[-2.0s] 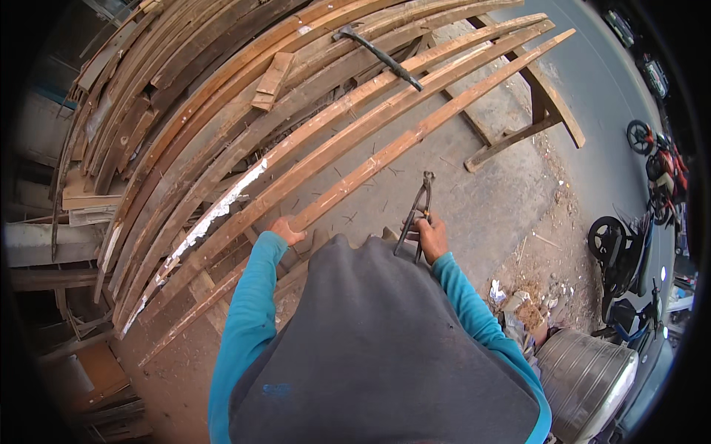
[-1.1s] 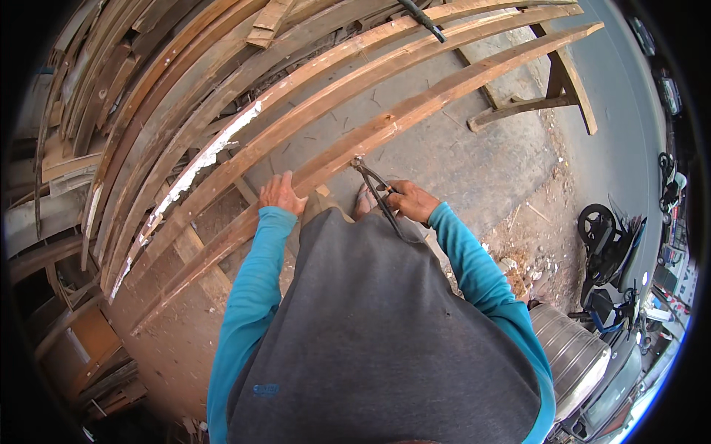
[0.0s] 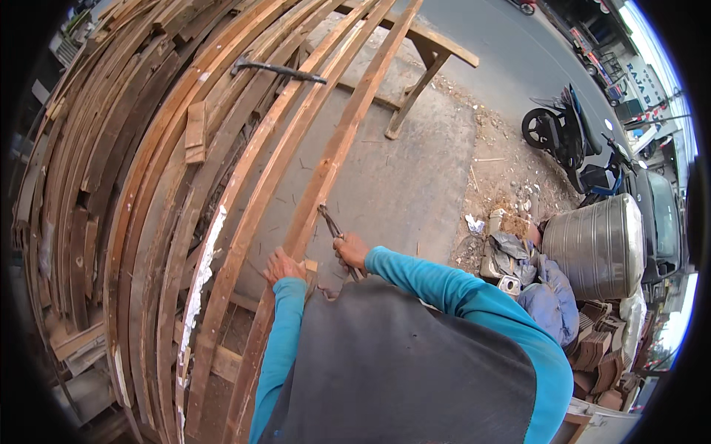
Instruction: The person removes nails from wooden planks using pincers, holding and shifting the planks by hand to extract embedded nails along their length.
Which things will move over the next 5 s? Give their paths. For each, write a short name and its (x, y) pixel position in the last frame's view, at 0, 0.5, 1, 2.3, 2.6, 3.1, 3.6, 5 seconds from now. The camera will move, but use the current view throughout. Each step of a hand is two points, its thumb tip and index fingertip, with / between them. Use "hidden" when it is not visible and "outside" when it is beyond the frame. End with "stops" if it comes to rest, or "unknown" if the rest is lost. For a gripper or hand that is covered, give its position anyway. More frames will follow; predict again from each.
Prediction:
metal pincers: (337, 235) (346, 241) (355, 220) (358, 213) (354, 206) (329, 260) (358, 221) (346, 227)
long reddish-brown wooden plank: (300, 231) (295, 240) (297, 243) (296, 245) (298, 248) (297, 246) (300, 243) (297, 237)
right hand: (332, 243)/(333, 251) (345, 246)/(342, 250) (355, 221)/(352, 225) (360, 212)/(353, 215) (353, 207)/(351, 217) (326, 264)/(327, 263) (358, 220)/(350, 218) (361, 233)/(350, 231)

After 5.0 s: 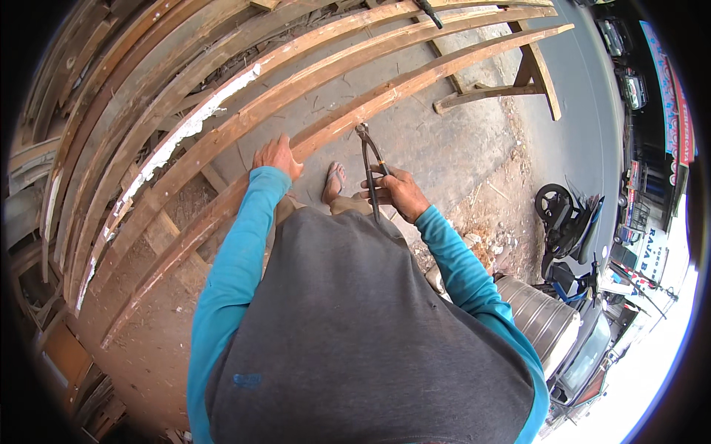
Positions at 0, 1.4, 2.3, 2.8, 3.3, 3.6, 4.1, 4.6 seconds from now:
metal pincers: (372, 164) (368, 160) (408, 109) (352, 135) (309, 161) (288, 169) (294, 166) (268, 203)
long reddish-brown wooden plank: (309, 138) (310, 132) (299, 135) (264, 162) (239, 175) stops
left hand: (297, 165)/(285, 144) (293, 160)/(280, 143) (228, 183)/(208, 173) (169, 253)/(150, 255) (162, 262)/(143, 268) (193, 300)/(181, 310) (289, 343)/(279, 346) (211, 328)/(197, 329)
right hand: (384, 181)/(371, 170) (368, 172)/(363, 169) (403, 129)/(401, 131) (351, 151)/(352, 156) (313, 175)/(316, 179) (291, 188)/(296, 191) (298, 182)/(300, 182) (271, 222)/(274, 222)

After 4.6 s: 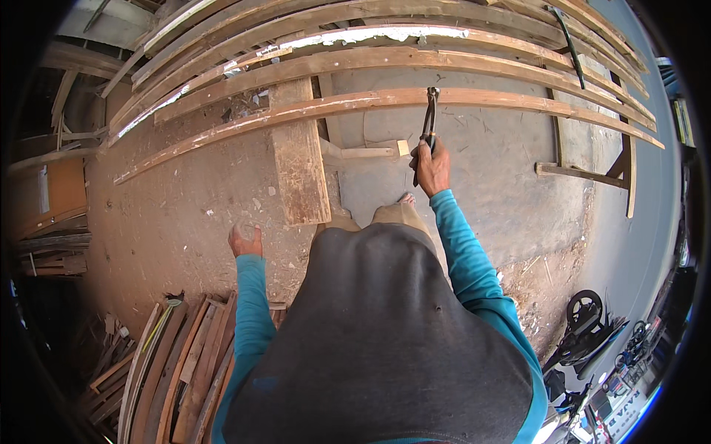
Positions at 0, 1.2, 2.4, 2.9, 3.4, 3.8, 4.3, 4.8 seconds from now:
metal pincers: (428, 127) (322, 178) (317, 207) (237, 187) (218, 187) (215, 183) (259, 170) (211, 184)
long reddish-brown wooden plank: (391, 98) (382, 111) (409, 105) (361, 117) (365, 122) (361, 122) (363, 117) (360, 123)
left hand: (256, 228)/(240, 221) (213, 155)/(207, 139) (183, 168)/(187, 150) (186, 167)/(187, 146) (189, 171)/(187, 146) (188, 170)/(189, 146) (189, 163)/(193, 146) (188, 170)/(188, 147)
right hand: (422, 142)/(419, 148) (321, 185)/(317, 184) (308, 216)/(314, 209) (231, 207)/(239, 196) (214, 202)/(220, 196) (210, 195)/(210, 192) (245, 182)/(259, 166) (207, 198)/(215, 188)

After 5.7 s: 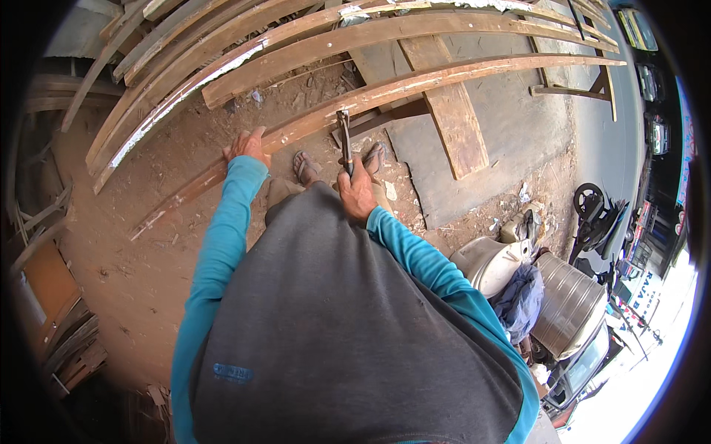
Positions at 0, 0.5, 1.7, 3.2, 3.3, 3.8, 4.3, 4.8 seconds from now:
metal pincers: (345, 148) (476, 122) (380, 156) (366, 156) (414, 151) (460, 138) (376, 159) (375, 158)
right hand: (347, 174)/(351, 162) (479, 141)/(475, 116) (398, 163)/(369, 153) (353, 172)/(352, 180) (403, 162)/(398, 159) (461, 154)/(455, 132) (393, 179)/(373, 156) (374, 168)/(365, 167)

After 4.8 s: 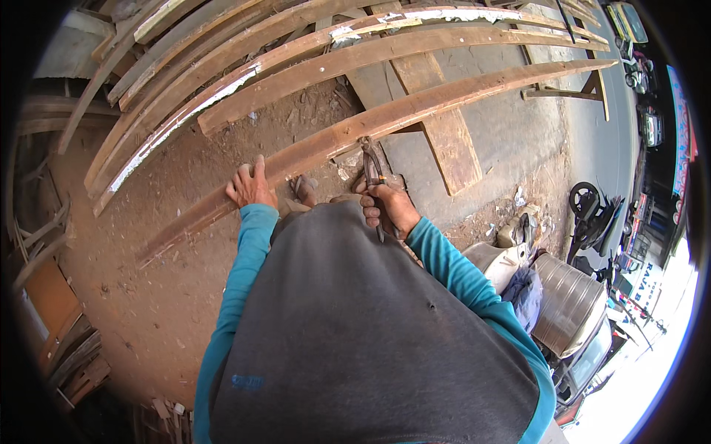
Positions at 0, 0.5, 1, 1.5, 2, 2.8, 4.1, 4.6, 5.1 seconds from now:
metal pincers: (373, 180) (354, 164) (467, 148) (411, 162) (402, 166) (486, 144) (426, 160) (428, 158) (404, 169)
right hand: (373, 189)/(364, 188) (350, 183)/(351, 184) (467, 163)/(458, 143) (427, 175)/(406, 160) (393, 178)/(389, 180) (487, 149)/(479, 132) (441, 161)/(423, 158) (439, 160)/(422, 156) (401, 175)/(396, 181)

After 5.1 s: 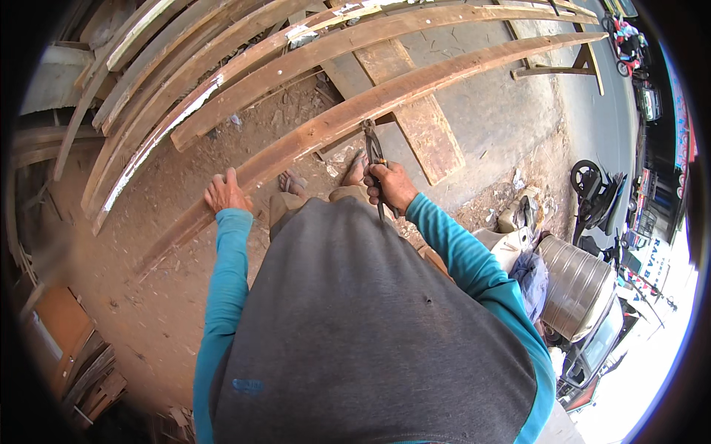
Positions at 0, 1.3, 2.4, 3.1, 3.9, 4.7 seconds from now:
metal pincers: (375, 162) (471, 122) (391, 143) (455, 134) (412, 142) (428, 142)
right hand: (373, 169)/(369, 175) (473, 133)/(471, 113) (385, 150)/(380, 157) (460, 138)/(450, 126) (411, 145)/(400, 149) (439, 151)/(423, 135)

